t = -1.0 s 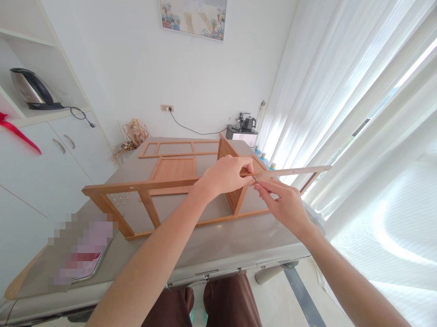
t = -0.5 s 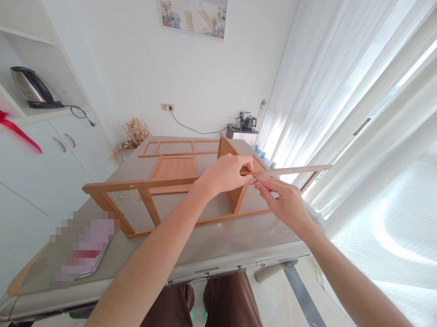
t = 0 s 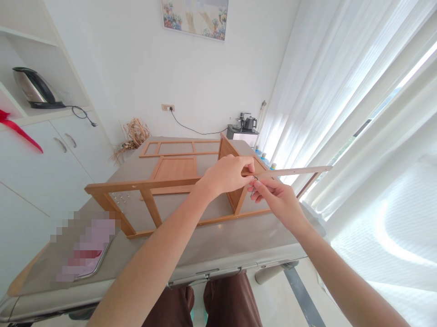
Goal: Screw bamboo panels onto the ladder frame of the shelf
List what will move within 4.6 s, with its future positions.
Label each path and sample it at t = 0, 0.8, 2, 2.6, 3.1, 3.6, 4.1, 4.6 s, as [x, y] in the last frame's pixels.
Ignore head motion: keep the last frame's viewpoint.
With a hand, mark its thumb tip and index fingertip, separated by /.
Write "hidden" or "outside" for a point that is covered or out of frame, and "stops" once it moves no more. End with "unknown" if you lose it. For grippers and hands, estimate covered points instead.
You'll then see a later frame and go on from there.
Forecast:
right hand: [256, 183]/[250, 191] [260, 187]/[256, 190] [266, 186]/[260, 182] [264, 184]/[259, 181] [261, 185]/[257, 183] [263, 186]/[258, 182] [266, 186]/[258, 183] [272, 184]/[257, 180]

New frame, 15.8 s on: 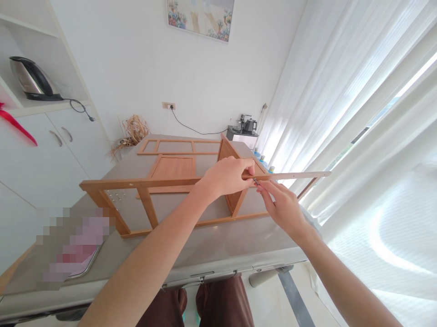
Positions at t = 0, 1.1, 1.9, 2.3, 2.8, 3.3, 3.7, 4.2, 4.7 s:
right hand: [262, 190]/[255, 188] [267, 188]/[258, 189] [263, 189]/[257, 192] [264, 190]/[258, 190] [270, 187]/[261, 189] [268, 186]/[260, 188] [273, 185]/[263, 188] [267, 185]/[260, 186] [269, 184]/[261, 185]

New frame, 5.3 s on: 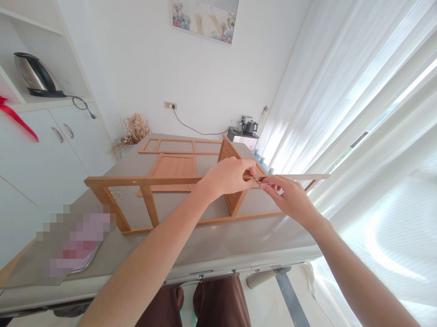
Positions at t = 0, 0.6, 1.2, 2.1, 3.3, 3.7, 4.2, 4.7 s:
right hand: [262, 186]/[261, 187] [268, 189]/[262, 189] [260, 195]/[253, 193] [267, 192]/[261, 193] [277, 188]/[271, 194] [272, 189]/[266, 194] [264, 194]/[258, 197] [268, 192]/[262, 195]

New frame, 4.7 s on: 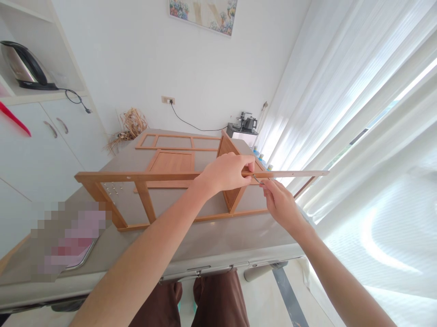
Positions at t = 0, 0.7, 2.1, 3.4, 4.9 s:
right hand: [267, 188]/[260, 191] [279, 183]/[271, 190] [285, 181]/[273, 187] [272, 187]/[264, 190] [269, 187]/[265, 192]

